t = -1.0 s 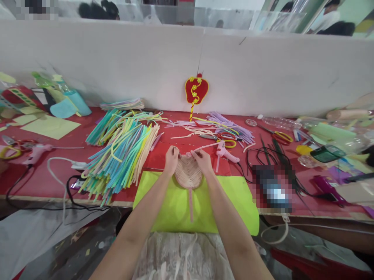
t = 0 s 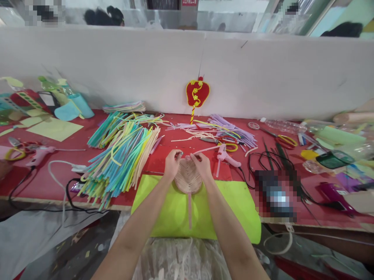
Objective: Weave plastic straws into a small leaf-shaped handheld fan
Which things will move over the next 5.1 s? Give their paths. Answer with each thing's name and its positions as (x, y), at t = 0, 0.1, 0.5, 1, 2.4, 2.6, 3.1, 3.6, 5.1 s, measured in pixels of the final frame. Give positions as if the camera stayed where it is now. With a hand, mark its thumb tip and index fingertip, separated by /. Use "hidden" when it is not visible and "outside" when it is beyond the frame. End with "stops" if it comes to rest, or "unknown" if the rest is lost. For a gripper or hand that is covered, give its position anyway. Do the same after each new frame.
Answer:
left hand: (181, 154)/(183, 153) (181, 153)/(183, 153) (185, 157)/(185, 155) (177, 155)/(182, 151) (185, 156)/(186, 153) (187, 157)/(189, 154) (188, 158)/(188, 155) (186, 156)/(187, 155) (185, 155)/(186, 157)
right hand: (192, 154)/(192, 157) (193, 154)/(192, 158) (194, 156)/(193, 159) (193, 156)/(193, 159) (196, 155)/(194, 156) (196, 155)/(195, 156) (200, 155)/(199, 154) stops

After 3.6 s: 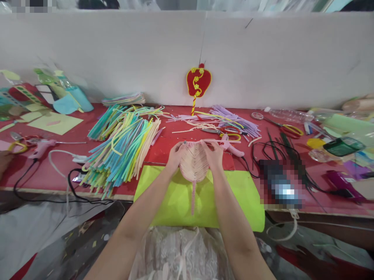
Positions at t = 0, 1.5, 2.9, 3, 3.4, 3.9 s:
right hand: (203, 142)/(202, 141) (202, 143)/(200, 142) (202, 142)/(202, 141) (207, 141)/(207, 138) (208, 141)/(208, 141) (210, 154)/(208, 153)

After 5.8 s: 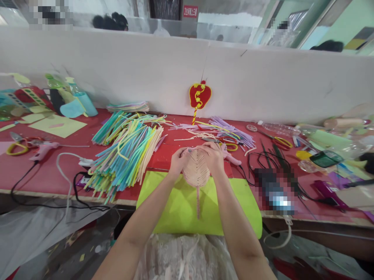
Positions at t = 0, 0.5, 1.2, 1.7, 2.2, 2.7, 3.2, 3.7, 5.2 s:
pink pipe cleaner with flower-shaped end: (201, 147) (201, 147) (200, 149) (199, 149) (199, 148) (199, 149) (203, 149) (202, 152) (192, 155)
right hand: (202, 149)/(197, 148) (200, 152)/(197, 149) (200, 153)/(197, 150) (198, 152)/(196, 151) (198, 152)/(196, 150) (198, 152)/(197, 150) (206, 150)/(205, 150) (203, 148)/(204, 154) (200, 153)/(198, 156)

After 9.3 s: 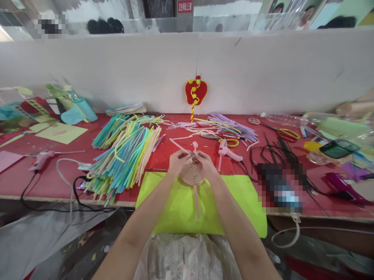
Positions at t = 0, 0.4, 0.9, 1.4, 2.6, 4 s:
left hand: (191, 155)/(190, 154) (191, 155)/(190, 154) (188, 151)/(188, 153) (191, 155)/(191, 156) (194, 158)/(195, 148) (189, 154)/(189, 154)

